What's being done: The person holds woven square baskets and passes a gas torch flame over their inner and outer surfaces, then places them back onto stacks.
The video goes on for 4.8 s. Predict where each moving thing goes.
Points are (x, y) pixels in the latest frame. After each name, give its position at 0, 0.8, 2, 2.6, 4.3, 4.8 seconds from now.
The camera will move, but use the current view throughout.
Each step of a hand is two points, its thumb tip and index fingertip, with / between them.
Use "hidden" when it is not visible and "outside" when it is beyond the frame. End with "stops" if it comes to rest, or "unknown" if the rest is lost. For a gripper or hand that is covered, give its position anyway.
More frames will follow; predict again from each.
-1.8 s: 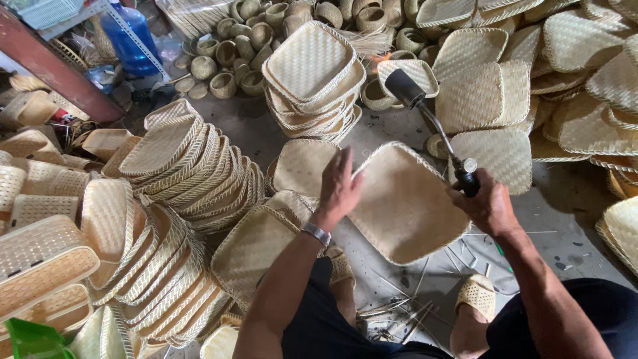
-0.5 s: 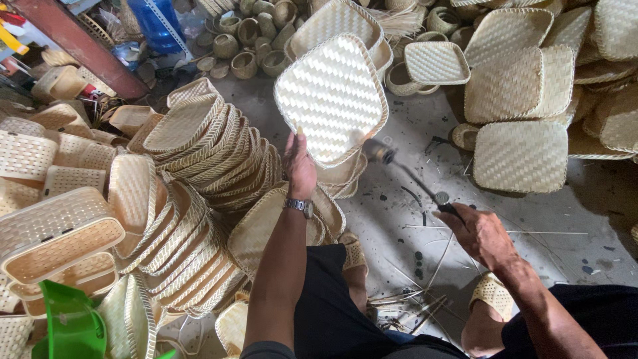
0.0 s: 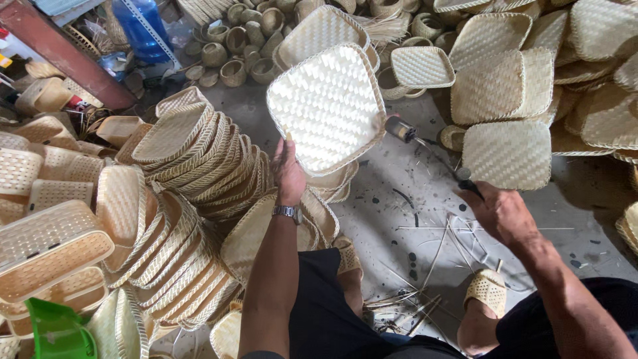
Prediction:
gas torch with black nozzle: (444, 163) (465, 137) (443, 140) (474, 135) hidden hidden
square woven bamboo basket: (326, 109) (349, 133) (375, 146) (386, 170) hidden hidden
square woven bamboo basket: (264, 241) (264, 241) (264, 241) (264, 241) (264, 241) (286, 235)
left hand: (289, 141)/(284, 137) (305, 146)/(305, 141) (328, 150)/(331, 139) (348, 166)/(347, 163) (285, 256)/(262, 248) (267, 276)/(266, 284)
right hand: (459, 195)/(465, 193) (486, 172)/(488, 169) (470, 172)/(469, 174) (501, 171)/(500, 170) (605, 156)/(602, 171) unknown

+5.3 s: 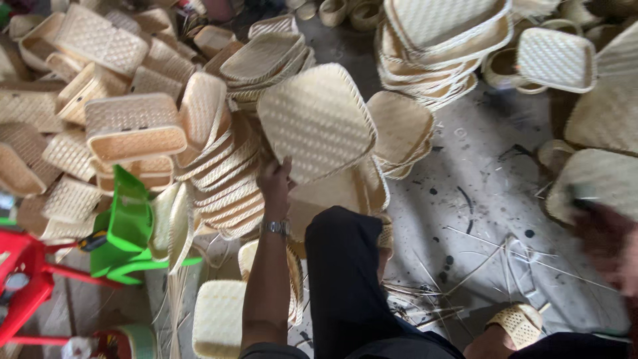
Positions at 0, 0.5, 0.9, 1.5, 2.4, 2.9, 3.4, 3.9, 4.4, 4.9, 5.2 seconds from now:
gas torch with black nozzle: (578, 199) (491, 198) (499, 202) (516, 183) (527, 170) (487, 156) (485, 217) (526, 191) (496, 219) (558, 162) (595, 164)
square woven bamboo basket: (317, 124) (382, 86) (394, 100) (399, 123) (404, 146) (408, 157) (409, 126) (404, 120) (395, 102) (441, 129) (456, 152)
left hand: (289, 158)/(290, 167) (339, 116)/(338, 115) (348, 120)/(340, 116) (353, 130)/(348, 126) (360, 141)/(357, 138) (368, 145)/(363, 138) (361, 133)/(359, 132) (355, 134)/(350, 129) (349, 130)/(349, 126) (383, 160)/(386, 158) (396, 165)/(378, 145)
right hand: (588, 216)/(592, 207) (496, 240)/(510, 233) (510, 238)/(518, 239) (526, 223)/(538, 227) (538, 209)/(545, 223) (503, 190)/(505, 195) (503, 259)/(504, 256) (535, 236)/(533, 239) (514, 260)/(511, 264) (500, 190)/(501, 203) (527, 198)/(530, 203)

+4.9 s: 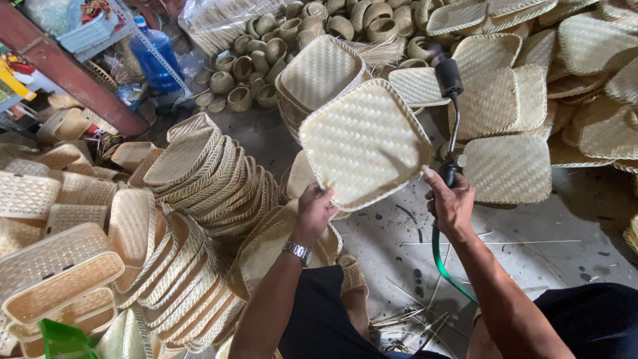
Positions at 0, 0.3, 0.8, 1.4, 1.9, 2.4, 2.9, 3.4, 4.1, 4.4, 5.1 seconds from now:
gas torch with black nozzle: (453, 138) (474, 130) (455, 131) (393, 207) (396, 212) (414, 189) (429, 190) (432, 192) (435, 186) (436, 184) (453, 188)
square woven bamboo basket: (365, 145) (384, 158) (396, 210) (337, 145) (312, 132) (318, 140) (322, 156) (325, 167) (336, 181) (336, 183) (328, 178)
left hand: (330, 188)/(331, 186) (342, 188)/(319, 179) (336, 184)/(341, 181) (294, 167)/(291, 165) (272, 167)/(271, 162) (274, 165)/(271, 167) (276, 167)/(280, 168) (280, 168)/(281, 166) (293, 169)/(291, 166) (296, 172)/(293, 166) (332, 157)/(331, 138)
right hand: (428, 173)/(433, 182) (448, 171)/(451, 174) (452, 175)/(463, 181) (418, 235)/(419, 228) (419, 238)/(419, 233) (431, 220)/(437, 217) (447, 222)/(451, 220) (449, 221)/(456, 221) (453, 213)/(455, 209) (453, 211)/(454, 208) (484, 222)/(483, 225)

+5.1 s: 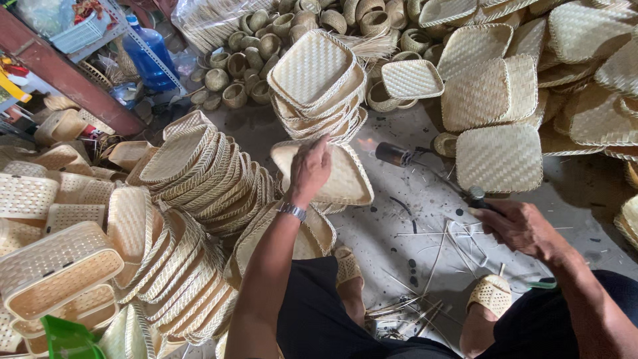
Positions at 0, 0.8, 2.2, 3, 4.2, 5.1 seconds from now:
gas torch with black nozzle: (447, 181) (430, 175) (446, 153) (398, 168) (438, 155) (431, 179)
square woven bamboo basket: (324, 174) (342, 173) (336, 155) (346, 135) (309, 125) (308, 126)
left hand: (327, 152)/(326, 133) (304, 167)/(303, 164) (282, 162)/(286, 156) (296, 163)/(297, 153) (259, 168)/(261, 159) (260, 167)/(263, 158)
right hand: (477, 213)/(477, 216) (452, 199)/(455, 210) (476, 177)/(485, 200) (426, 193)/(430, 202) (473, 174)/(464, 182) (460, 200)/(457, 203)

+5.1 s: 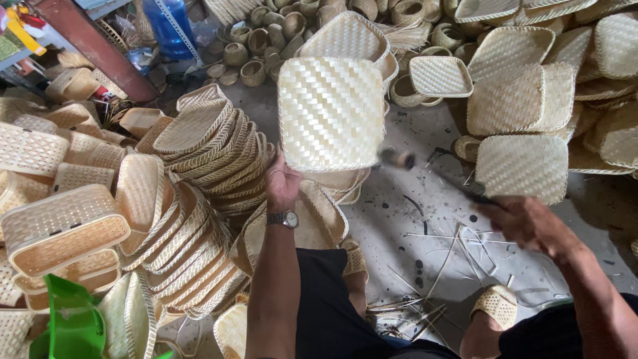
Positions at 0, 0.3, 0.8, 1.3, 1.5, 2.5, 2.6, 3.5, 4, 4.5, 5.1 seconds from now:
gas torch with black nozzle: (454, 182) (458, 154) outside outside outside (597, 137) (587, 139) (453, 168) (456, 164) (434, 152) (453, 162)
square woven bamboo basket: (331, 115) (381, 152) (526, 137) hidden hidden hidden hidden hidden hidden hidden hidden
square woven bamboo basket: (287, 232) (287, 232) (287, 232) (287, 232) (287, 232) (284, 241) (284, 237) (352, 146) (353, 154) (351, 160) (347, 152)
left hand: (278, 151)/(281, 143) (320, 153)/(328, 150) (444, 125)/(439, 131) (366, 168)/(362, 157) (272, 230)/(262, 221) (243, 257)/(242, 263) (241, 246)/(241, 250) (301, 143)/(295, 129) (315, 148)/(311, 142) (323, 150)/(321, 146) (316, 146)/(314, 142)
right hand: (482, 208)/(476, 210) (490, 183)/(492, 196) outside outside outside (591, 177)/(580, 204) (584, 181)/(577, 199) (476, 200)/(485, 215) (479, 194)/(485, 209) (461, 184)/(462, 195) (475, 192)/(484, 212)

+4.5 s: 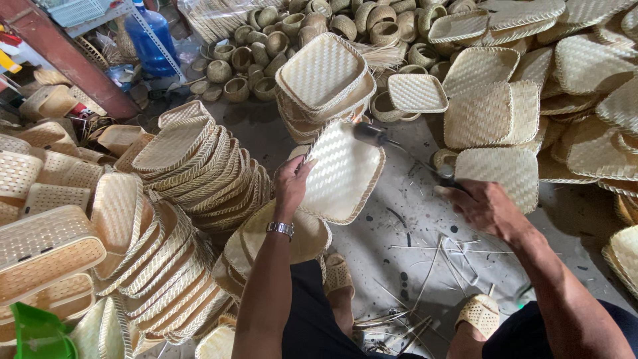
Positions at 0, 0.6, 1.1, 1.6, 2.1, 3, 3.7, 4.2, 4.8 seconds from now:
gas torch with black nozzle: (421, 162) (439, 171) (433, 185) (420, 159) (469, 142) (486, 148) (403, 202) (409, 196) (432, 182)
square woven bamboo basket: (341, 172) (339, 163) (326, 144) (335, 147) (370, 146) (409, 220) (327, 125) (312, 121) (318, 129)
left hand: (313, 161)/(310, 157) (306, 157)/(304, 153) (286, 151)/(285, 145) (294, 154)/(288, 151) (316, 165)/(317, 163) (352, 184)/(354, 178) (293, 151)/(290, 148) (277, 152)/(277, 147) (277, 152)/(275, 150)
right hand: (448, 193)/(449, 203) (461, 200)/(471, 219) (457, 212)/(462, 222) (440, 191)/(443, 197) (442, 184)/(446, 193) (480, 196)/(483, 203) (430, 230)/(426, 221) (430, 222)/(429, 213) (449, 212)/(451, 206)

